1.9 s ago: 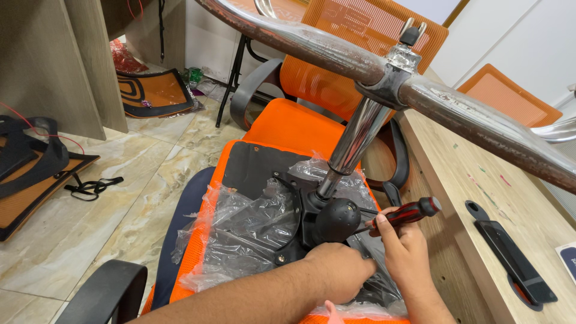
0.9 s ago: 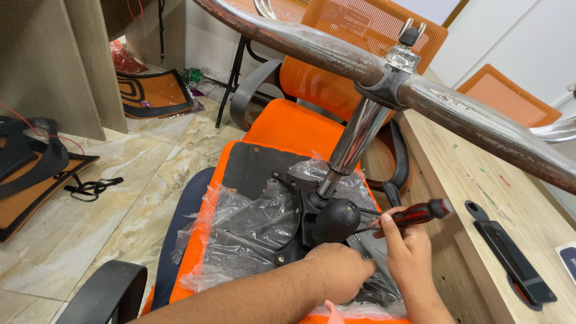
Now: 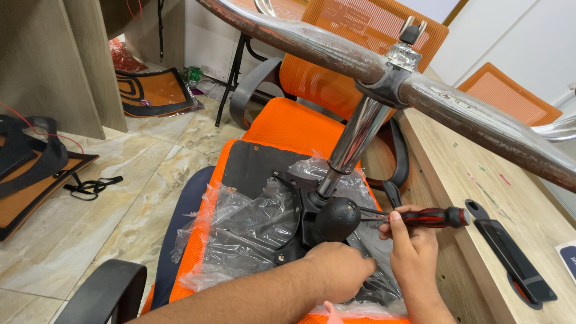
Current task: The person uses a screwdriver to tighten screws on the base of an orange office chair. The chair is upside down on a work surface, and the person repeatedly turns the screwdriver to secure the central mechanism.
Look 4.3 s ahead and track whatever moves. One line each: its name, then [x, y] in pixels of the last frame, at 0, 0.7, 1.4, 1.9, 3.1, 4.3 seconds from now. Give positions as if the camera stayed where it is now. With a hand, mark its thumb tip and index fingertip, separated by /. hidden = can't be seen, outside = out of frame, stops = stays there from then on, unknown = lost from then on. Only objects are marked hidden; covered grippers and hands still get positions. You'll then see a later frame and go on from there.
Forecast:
red and black screwdriver: [423, 218] [408, 215] [414, 221] [425, 223] [413, 219] [424, 219]
right hand: [395, 215]/[395, 213] [380, 217]/[371, 221] [383, 221]/[377, 224] [396, 223]/[388, 226] [386, 223]/[378, 231] [399, 222]/[390, 228]

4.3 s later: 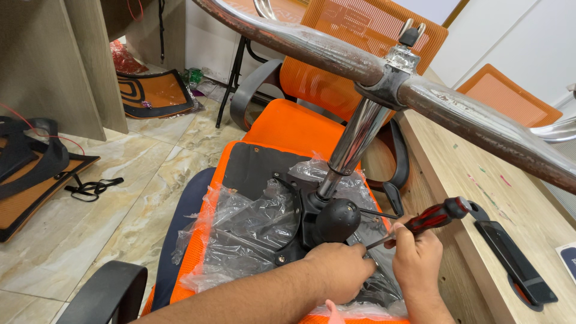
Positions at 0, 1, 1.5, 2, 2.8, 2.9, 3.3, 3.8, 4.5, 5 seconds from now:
red and black screwdriver: [425, 221] [409, 218] [411, 216] [412, 215] [402, 214] [400, 214] [412, 220] [425, 225] [429, 230] [427, 233]
right hand: [400, 223]/[391, 229] [388, 226]/[381, 232] [392, 227]/[384, 233] [393, 225]/[386, 229] [381, 224]/[383, 225] [380, 225]/[384, 219] [404, 235]/[399, 221] [406, 229]/[408, 219] [415, 230]/[417, 217] [411, 229]/[415, 222]

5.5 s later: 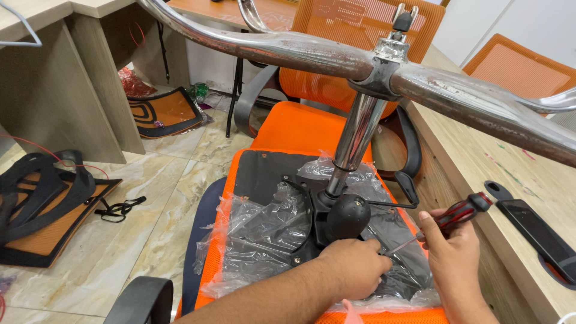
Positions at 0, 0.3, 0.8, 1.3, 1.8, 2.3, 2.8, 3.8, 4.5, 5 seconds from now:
red and black screwdriver: [445, 221] [435, 212] [442, 218] [444, 221] [447, 223] [441, 217] [442, 216] [441, 217] [440, 215] [436, 213]
right hand: [425, 217]/[433, 216] [426, 221]/[430, 208] [430, 221]/[426, 206] [432, 213]/[428, 213] [419, 217]/[422, 218] [422, 224]/[423, 206] [426, 221]/[425, 206] [431, 220]/[426, 209] [424, 221]/[426, 214] [422, 222]/[424, 217]

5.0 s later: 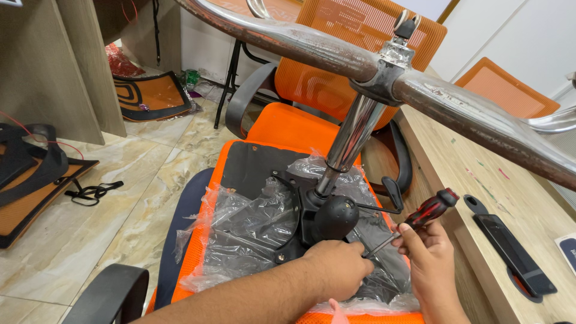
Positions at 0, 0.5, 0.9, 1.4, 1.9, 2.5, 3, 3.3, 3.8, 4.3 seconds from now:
red and black screwdriver: [419, 219] [410, 219] [423, 222] [419, 222] [425, 220] [424, 222] [429, 226] [424, 223] [419, 224] [428, 227]
right hand: [404, 226]/[406, 222] [397, 231]/[399, 219] [406, 230]/[413, 220] [402, 227]/[408, 219] [408, 226]/[415, 216] [406, 225]/[413, 217] [410, 225]/[418, 220] [403, 227]/[413, 219] [399, 225]/[409, 220] [411, 224]/[418, 222]

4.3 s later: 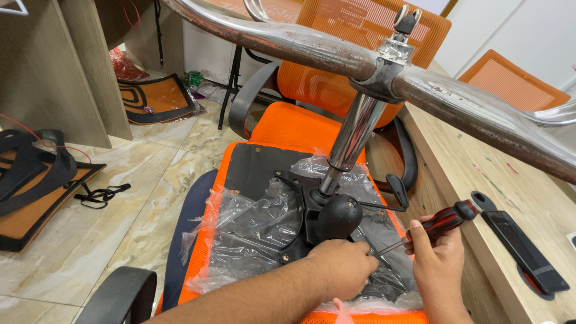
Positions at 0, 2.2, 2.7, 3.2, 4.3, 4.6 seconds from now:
red and black screwdriver: [434, 226] [428, 220] [422, 221] [426, 219] stops
right hand: [415, 222]/[423, 220] [416, 229]/[416, 217] [410, 231]/[410, 217] [403, 225]/[411, 215] [403, 225]/[405, 217] [412, 224]/[408, 210]

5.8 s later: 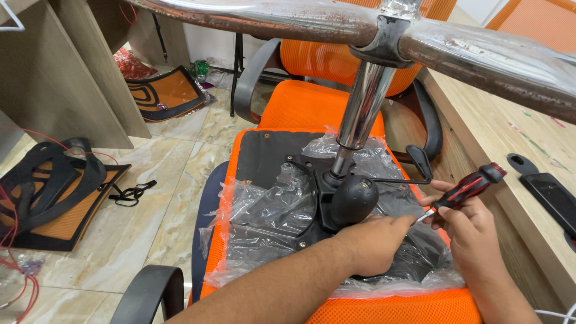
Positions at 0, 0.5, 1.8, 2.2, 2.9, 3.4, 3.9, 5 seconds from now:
left hand: [385, 249]/[411, 217] [392, 254]/[410, 217] [384, 251]/[410, 218] [384, 251]/[405, 222] [383, 250]/[414, 213] [386, 250]/[413, 211] [385, 250]/[406, 222] [387, 249]/[404, 228]

